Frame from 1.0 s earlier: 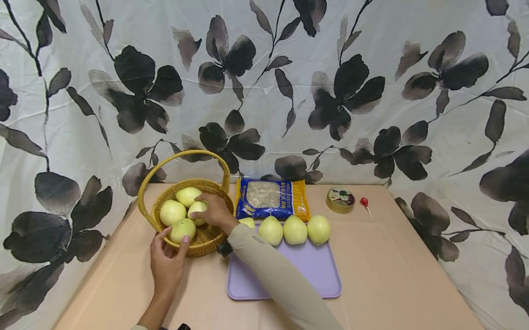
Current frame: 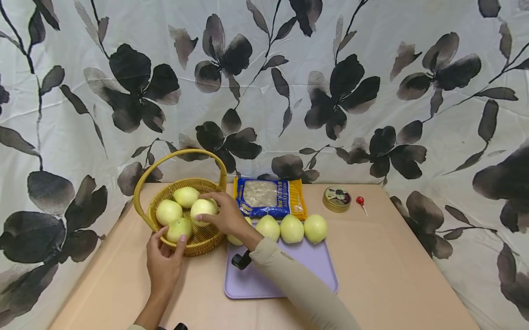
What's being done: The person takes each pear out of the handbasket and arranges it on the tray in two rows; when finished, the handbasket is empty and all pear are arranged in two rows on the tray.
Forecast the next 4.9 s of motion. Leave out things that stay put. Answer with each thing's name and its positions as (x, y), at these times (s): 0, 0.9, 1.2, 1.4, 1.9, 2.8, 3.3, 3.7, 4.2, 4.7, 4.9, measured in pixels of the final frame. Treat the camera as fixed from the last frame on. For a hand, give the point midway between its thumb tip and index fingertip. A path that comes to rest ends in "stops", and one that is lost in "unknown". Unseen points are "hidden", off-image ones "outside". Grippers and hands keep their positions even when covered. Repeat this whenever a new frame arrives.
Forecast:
pale yellow-green pear: (203, 213) (228, 243) (236, 260) (238, 265) (236, 269) stops
pale yellow-green pear: (179, 230) (179, 230) (179, 230) (179, 230) (179, 230) (179, 230) (179, 230) (179, 232) (177, 229) (180, 222) (183, 219)
right hand: (195, 207) (221, 240) (226, 258) (229, 264) (229, 266) (201, 239) (172, 220) (169, 218) (169, 228) (171, 219) (175, 215)

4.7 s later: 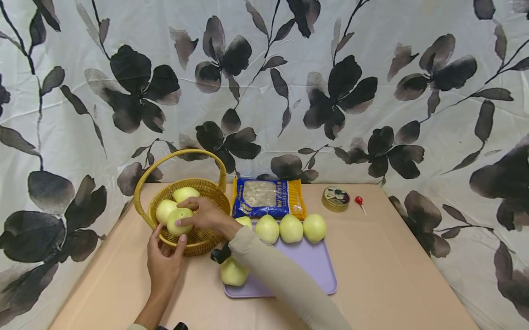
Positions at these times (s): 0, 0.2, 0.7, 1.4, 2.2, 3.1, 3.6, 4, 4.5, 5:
pale yellow-green pear: (180, 221) (183, 219) (202, 217) (248, 230) (266, 256) stops
right hand: (172, 218) (175, 214) (198, 211) (245, 225) (263, 251) (263, 236) (239, 216) (218, 204) (196, 195) (183, 190)

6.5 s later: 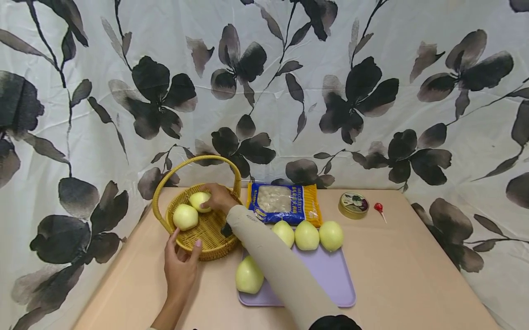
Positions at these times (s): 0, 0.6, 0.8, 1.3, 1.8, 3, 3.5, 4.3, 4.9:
pale yellow-green pear: (200, 202) (202, 202) (203, 200) (203, 198) (210, 203) (278, 230) (301, 248) (304, 260) (304, 261)
right hand: (197, 198) (198, 199) (199, 197) (199, 195) (205, 201) (277, 227) (302, 246) (304, 259) (306, 252)

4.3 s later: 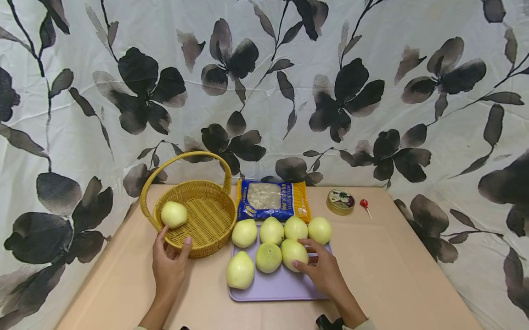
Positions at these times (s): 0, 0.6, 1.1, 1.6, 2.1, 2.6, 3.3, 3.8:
right hand: (294, 254) (296, 247) (280, 231) (255, 217) (225, 205) (193, 196) (169, 191) (167, 206)

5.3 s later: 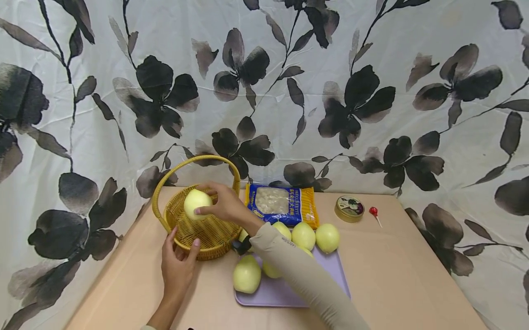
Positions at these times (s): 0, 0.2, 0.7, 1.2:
pale yellow-green pear: (198, 204) (208, 208) (243, 220) (285, 227)
right hand: (192, 201) (202, 205) (239, 217) (284, 225)

